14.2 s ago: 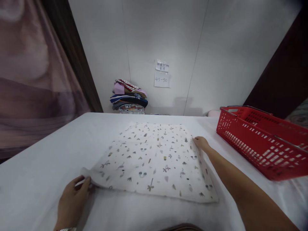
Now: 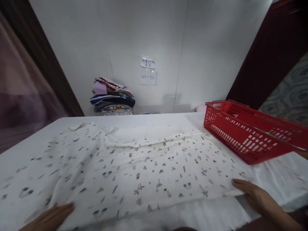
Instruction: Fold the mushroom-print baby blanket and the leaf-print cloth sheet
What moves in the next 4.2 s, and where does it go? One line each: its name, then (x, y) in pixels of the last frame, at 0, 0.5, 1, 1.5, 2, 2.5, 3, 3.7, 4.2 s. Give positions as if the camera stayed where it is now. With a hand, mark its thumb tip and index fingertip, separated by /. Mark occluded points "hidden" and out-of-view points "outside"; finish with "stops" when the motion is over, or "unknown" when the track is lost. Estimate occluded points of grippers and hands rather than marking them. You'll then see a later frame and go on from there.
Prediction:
white printed baby blanket: (132, 170) (136, 162) (140, 158) (143, 164) (124, 163) (127, 168) (125, 170) (128, 172) (128, 171)
right hand: (246, 196)/(232, 185) (210, 133)/(207, 134) (203, 129)/(204, 129) (210, 150)/(206, 147) (204, 176)/(198, 164) (197, 162)/(197, 163) (196, 171)/(192, 170) (200, 179)/(193, 172) (202, 182)/(194, 174)

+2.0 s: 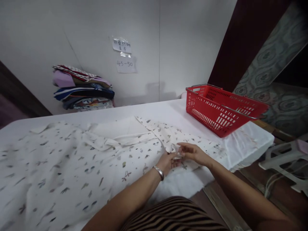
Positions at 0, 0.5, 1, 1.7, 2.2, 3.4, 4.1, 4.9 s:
white printed baby blanket: (103, 157) (108, 161) (104, 163) (107, 164) (106, 163) (105, 163) (112, 163) (118, 158)
left hand: (179, 151)/(178, 150) (176, 154)/(173, 150) (175, 152)/(169, 149) (174, 158)/(173, 155) (173, 156)/(175, 154) (161, 137)/(166, 131) (148, 162)/(150, 162) (142, 166)/(147, 163)
right hand: (182, 154)/(177, 144) (177, 143)/(177, 144) (175, 151)/(172, 151) (178, 156)/(172, 152) (180, 158)/(173, 153) (220, 137)/(216, 135) unknown

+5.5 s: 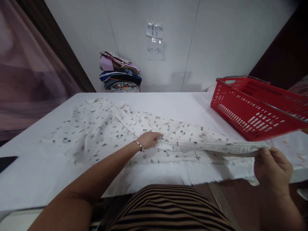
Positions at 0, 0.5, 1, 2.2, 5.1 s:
white printed baby blanket: (142, 128) (150, 138) (147, 141) (146, 129) (145, 144)
left hand: (156, 141)/(162, 137) (152, 123)/(154, 121) (150, 128)/(152, 128) (162, 149)/(163, 148) (116, 134)/(120, 128)
right hand: (262, 150)/(262, 147) (257, 138)/(256, 135) (260, 141)/(258, 137) (252, 135)/(251, 136) (187, 158)/(181, 152)

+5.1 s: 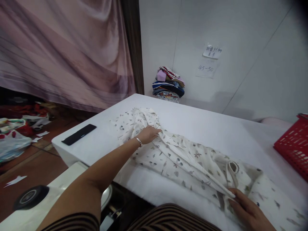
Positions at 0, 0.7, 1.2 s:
left hand: (157, 135)/(161, 131) (153, 127)/(153, 127) (154, 123)/(156, 123)
right hand: (230, 202)/(223, 189) (230, 202)/(225, 183) unknown

